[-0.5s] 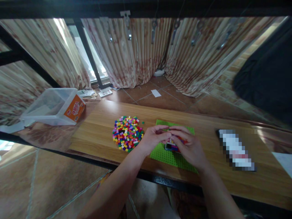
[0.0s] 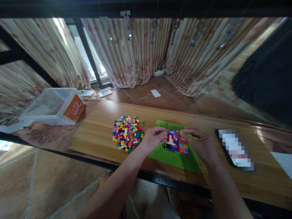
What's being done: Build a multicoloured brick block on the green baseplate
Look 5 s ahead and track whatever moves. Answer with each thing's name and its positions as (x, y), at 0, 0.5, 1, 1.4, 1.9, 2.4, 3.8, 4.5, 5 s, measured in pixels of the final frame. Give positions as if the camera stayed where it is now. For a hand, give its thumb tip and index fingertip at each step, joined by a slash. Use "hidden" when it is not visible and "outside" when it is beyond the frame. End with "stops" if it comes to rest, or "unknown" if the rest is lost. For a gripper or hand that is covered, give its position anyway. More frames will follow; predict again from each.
small yellow brick: hidden hidden hidden hidden hidden hidden (150, 130) (168, 130) (171, 131)
left hand: (171, 133)/(169, 132) (168, 137)/(171, 136) (168, 138)/(171, 137) (168, 138)/(171, 137) (168, 138)/(171, 137) (168, 140)/(172, 138) (151, 133)/(153, 132) (170, 131)/(170, 129) (174, 132)/(171, 129)
right hand: (181, 134)/(180, 133) (180, 134)/(179, 134) (178, 134)/(177, 135) (180, 133)/(178, 133) (176, 133)/(177, 132) (176, 134)/(177, 131) (182, 129)/(181, 128) (171, 135)/(169, 132) (173, 133)/(170, 134)

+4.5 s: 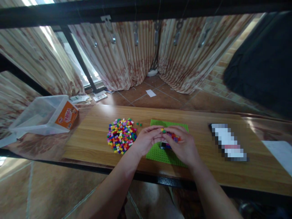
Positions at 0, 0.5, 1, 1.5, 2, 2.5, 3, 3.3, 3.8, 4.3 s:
right hand: (165, 134)/(162, 131) (166, 132)/(164, 133) (176, 129)/(171, 127) (179, 128)/(173, 126) (181, 130)/(176, 129) (185, 132)/(179, 132) (180, 133)/(176, 133) (174, 131)/(170, 132) (177, 130)/(175, 130) (173, 129)/(173, 130)

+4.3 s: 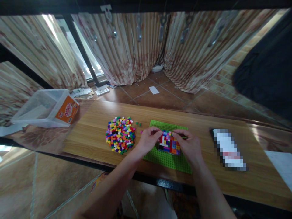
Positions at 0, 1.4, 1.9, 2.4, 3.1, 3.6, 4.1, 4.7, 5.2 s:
small yellow brick: hidden (164, 137) hidden hidden hidden hidden (164, 135) (165, 135) (172, 137)
left hand: (163, 132)/(162, 135) (166, 132)/(167, 139) (160, 129)/(162, 134) (159, 129)/(161, 135) (159, 130)/(161, 135) (161, 128)/(162, 131) (167, 135)/(167, 130) (167, 135)/(166, 131) (167, 135)/(166, 134)
right hand: (172, 132)/(172, 133) (173, 135)/(169, 134) (176, 132)/(174, 133) (175, 133)/(171, 133) (175, 132)/(170, 133) (178, 131)/(174, 130) (165, 136)/(162, 133) (165, 138)/(163, 137) (172, 139)/(170, 138)

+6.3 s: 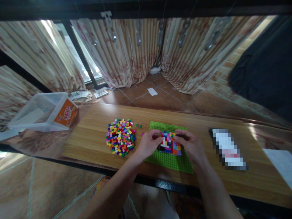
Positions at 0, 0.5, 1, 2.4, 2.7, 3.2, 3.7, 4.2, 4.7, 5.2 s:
left hand: (163, 139)/(163, 135) (163, 139)/(163, 135) (146, 128)/(147, 124) (164, 135)/(163, 135) (159, 136)/(161, 133) (161, 139)/(164, 134) (162, 139)/(164, 134) (133, 126)/(136, 124) (126, 126)/(130, 127) (160, 132)/(158, 128)
right hand: (173, 135)/(175, 132) (173, 135)/(174, 131) (178, 129)/(179, 124) (179, 136)/(176, 134) (181, 132)/(177, 131) (179, 131)/(175, 131) (178, 132)/(174, 132) (178, 133)/(176, 132) (177, 133)/(175, 131) (168, 134)/(166, 131)

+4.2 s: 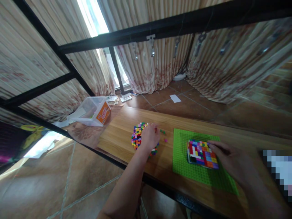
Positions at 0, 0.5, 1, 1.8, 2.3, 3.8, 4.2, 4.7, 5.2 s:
small orange brick: hidden hidden (189, 141) (218, 144) (210, 143) hidden hidden hidden hidden
small dark green brick: (164, 133) (164, 133) (164, 133) (164, 133) (164, 133) (164, 133) (164, 133) (172, 135) (183, 139)
left hand: (157, 130)/(160, 129) (151, 129)/(154, 131) (190, 141)/(186, 136) (191, 143)/(190, 140) (189, 146)/(190, 143) (155, 127)/(155, 124) (161, 134)/(165, 132) (167, 135)/(170, 133) (177, 134)/(180, 133)
right hand: (210, 145)/(206, 144) (209, 146)/(206, 143) (200, 144)/(196, 141) (223, 145)/(217, 145) (210, 144)/(208, 143) (209, 145)/(207, 144) (209, 145)/(206, 143) (209, 145)/(207, 144) (221, 142)/(217, 139)

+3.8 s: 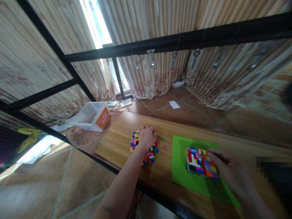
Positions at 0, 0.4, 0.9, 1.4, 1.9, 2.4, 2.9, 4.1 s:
small dark green brick: (163, 139) (163, 139) (171, 142) (182, 146) (196, 152) (222, 152) (211, 151) hidden
small dark green brick: (160, 137) hidden hidden hidden hidden hidden hidden (195, 151)
left hand: (155, 133)/(154, 130) (160, 141)/(164, 138) (167, 141)/(169, 140) (176, 141)/(179, 139) (201, 156)/(199, 149) (190, 148)/(188, 144) (191, 150)/(190, 147) (196, 152)/(193, 144)
right hand: (208, 153)/(206, 151) (208, 152)/(206, 151) (208, 153)/(206, 151) (219, 150)/(216, 147) (199, 157)/(192, 152) (223, 155)/(217, 151) (213, 153)/(207, 150) (199, 154)/(192, 151)

